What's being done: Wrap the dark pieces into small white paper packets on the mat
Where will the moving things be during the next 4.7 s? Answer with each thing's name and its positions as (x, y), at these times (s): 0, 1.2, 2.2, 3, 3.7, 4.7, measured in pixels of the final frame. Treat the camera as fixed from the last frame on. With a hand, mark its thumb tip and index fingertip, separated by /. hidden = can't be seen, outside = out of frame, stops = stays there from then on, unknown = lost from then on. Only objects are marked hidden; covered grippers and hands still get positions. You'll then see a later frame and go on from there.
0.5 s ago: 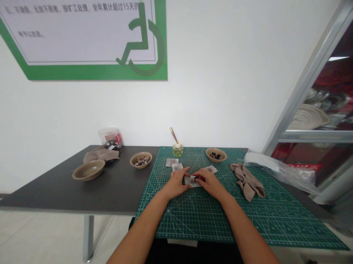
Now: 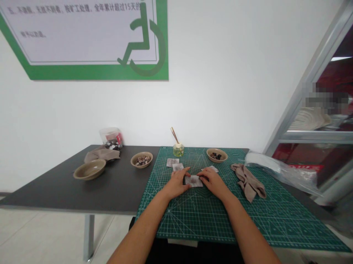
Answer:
small white paper sheet with gray smudge: (193, 181) (192, 181) (192, 181) (191, 181) (192, 179) (184, 174)
left hand: (189, 186)/(190, 168) (189, 186)/(190, 168) (188, 186)/(190, 169) (189, 186)/(192, 170) (187, 184)/(191, 170) (180, 178)/(187, 169)

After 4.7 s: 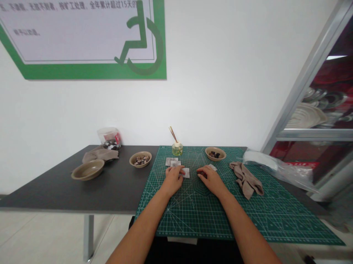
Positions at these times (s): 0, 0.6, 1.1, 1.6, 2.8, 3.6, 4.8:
small white paper sheet with gray smudge: (211, 168) (207, 169) (205, 169) (192, 177) stops
small dark piece: (201, 174) hidden hidden hidden (195, 178) (198, 175) (201, 175)
left hand: (179, 177)/(186, 168) (179, 176)/(185, 166) (181, 177)/(187, 169) (188, 180)/(191, 175) (188, 184)/(193, 182) stops
right hand: (200, 175)/(196, 173) (206, 170)/(203, 167) (209, 170)/(206, 170) (197, 174)/(194, 172) (197, 179)/(193, 178) (198, 177)/(194, 176) (200, 176)/(196, 175)

